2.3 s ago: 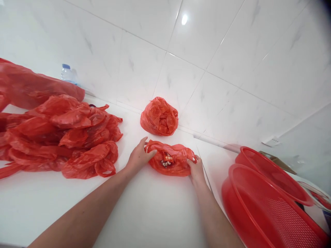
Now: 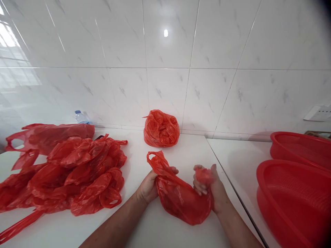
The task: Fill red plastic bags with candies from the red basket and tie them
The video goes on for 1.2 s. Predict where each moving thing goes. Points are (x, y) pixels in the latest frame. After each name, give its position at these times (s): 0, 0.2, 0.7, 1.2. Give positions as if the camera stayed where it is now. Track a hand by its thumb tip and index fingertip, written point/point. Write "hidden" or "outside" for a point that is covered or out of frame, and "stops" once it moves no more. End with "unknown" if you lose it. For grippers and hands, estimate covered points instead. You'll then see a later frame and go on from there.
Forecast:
red plastic bag with candies: (182, 198) (180, 208) (185, 210) (185, 204)
left hand: (165, 169)/(171, 171) (168, 171)/(166, 182) (183, 188)/(179, 168) (177, 175)/(175, 180)
right hand: (208, 165)/(196, 172) (185, 180)/(177, 172) (186, 173)/(185, 181) (196, 170)/(184, 176)

